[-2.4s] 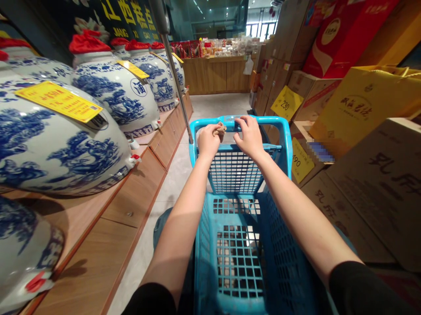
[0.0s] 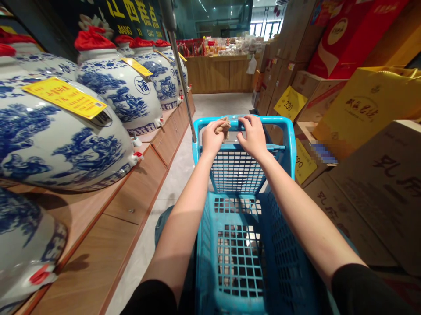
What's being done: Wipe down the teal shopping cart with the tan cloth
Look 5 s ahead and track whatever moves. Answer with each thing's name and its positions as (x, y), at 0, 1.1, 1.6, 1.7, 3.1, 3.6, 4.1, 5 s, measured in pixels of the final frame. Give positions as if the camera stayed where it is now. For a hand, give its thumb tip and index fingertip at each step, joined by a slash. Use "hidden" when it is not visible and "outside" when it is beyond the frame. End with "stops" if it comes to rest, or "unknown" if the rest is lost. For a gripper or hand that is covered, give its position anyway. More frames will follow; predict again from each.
left hand: (217, 133)/(225, 122) (218, 133)/(224, 125) (217, 132)/(224, 123) (216, 132)/(224, 123) (216, 135)/(224, 127) (215, 134)/(223, 125) (216, 132)/(223, 121) (216, 127)/(217, 118)

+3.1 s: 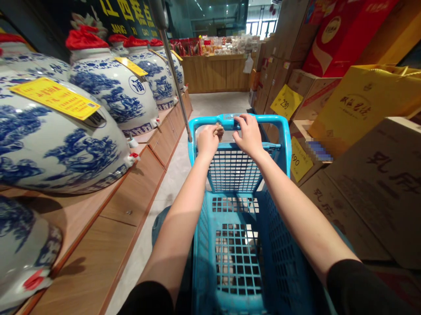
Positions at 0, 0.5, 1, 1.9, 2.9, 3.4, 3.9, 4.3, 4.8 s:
tan cloth: (218, 130) (215, 128) (217, 127) (216, 120) (215, 122) (216, 123) (216, 128) (216, 127) (215, 124)
left hand: (213, 135)/(220, 127) (211, 133)/(219, 124) (212, 132)/(219, 121) (212, 126)/(213, 117) (212, 128)/(217, 122) (212, 130)/(217, 122) (214, 132)/(219, 127) (216, 134)/(219, 127) (212, 134)/(215, 122)

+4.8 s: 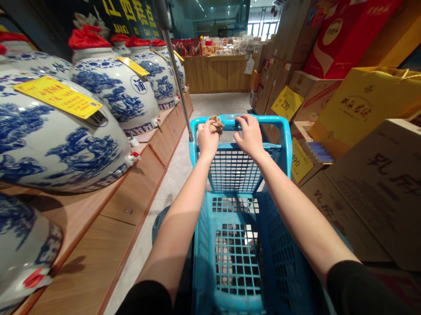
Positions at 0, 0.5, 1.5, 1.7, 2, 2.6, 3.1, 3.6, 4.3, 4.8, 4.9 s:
tan cloth: (216, 124) (209, 117) (210, 121) (210, 123) (209, 122) (208, 125) (213, 122) (218, 123) (212, 123) (203, 123) (202, 122)
left hand: (213, 134)/(216, 122) (215, 134)/(210, 118) (216, 131)/(213, 121) (218, 134)/(213, 122) (215, 132)/(214, 123) (212, 133)/(214, 127) (216, 131)/(216, 121) (217, 130)/(220, 123) (214, 134)/(217, 123) (217, 135)/(206, 121) (216, 134)/(204, 120)

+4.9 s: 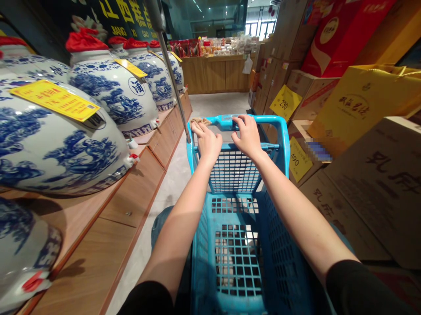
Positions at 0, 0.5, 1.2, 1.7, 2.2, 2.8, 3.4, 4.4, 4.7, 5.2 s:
tan cloth: (200, 123) (197, 122) (204, 121) (218, 126) (225, 125) (259, 116) (263, 122) (254, 130) stops
left hand: (214, 135)/(201, 121) (211, 135)/(200, 122) (212, 133)/(207, 118) (216, 130)/(217, 123) (226, 131)/(225, 119) (228, 131)/(230, 116) (225, 134)/(231, 133) stops
right hand: (233, 133)/(230, 120) (234, 133)/(229, 121) (233, 133)/(229, 121) (234, 133)/(230, 121) (225, 140)/(222, 116) (259, 122)/(255, 113) (257, 122)/(254, 118) (258, 125)/(252, 122) (256, 126)/(251, 121) (260, 124)/(254, 117)

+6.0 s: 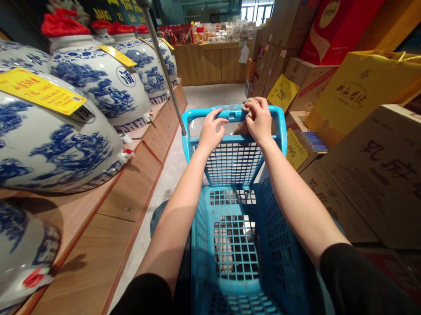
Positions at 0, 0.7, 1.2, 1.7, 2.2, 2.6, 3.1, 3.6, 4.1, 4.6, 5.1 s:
tan cloth: (245, 118) (227, 111) (236, 107) (244, 108) (239, 108) (236, 107) (230, 110) (235, 108) (241, 106) (234, 109) (225, 111)
left hand: (220, 127)/(228, 125) (221, 126)/(228, 124) (220, 126)/(227, 125) (216, 125)/(220, 108) stops
right hand: (249, 115)/(243, 103) (228, 125)/(222, 120) (236, 117)/(228, 110) (244, 113)/(240, 103) (241, 118)/(234, 106) (239, 120)/(231, 107) (239, 120)/(230, 109) (239, 120)/(230, 109) (243, 120)/(235, 105) (238, 121)/(229, 108) (234, 124)/(224, 109)

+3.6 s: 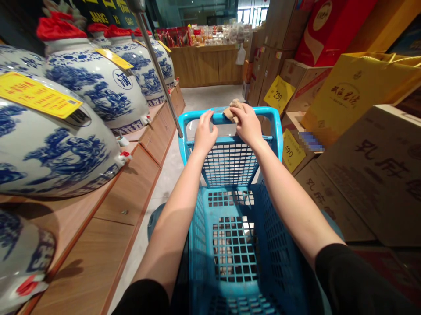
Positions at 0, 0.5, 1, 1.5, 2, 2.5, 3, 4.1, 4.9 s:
tan cloth: (232, 110) (238, 108) (230, 111) (222, 112) (227, 111) (235, 109) (233, 110) (239, 111) (239, 112)

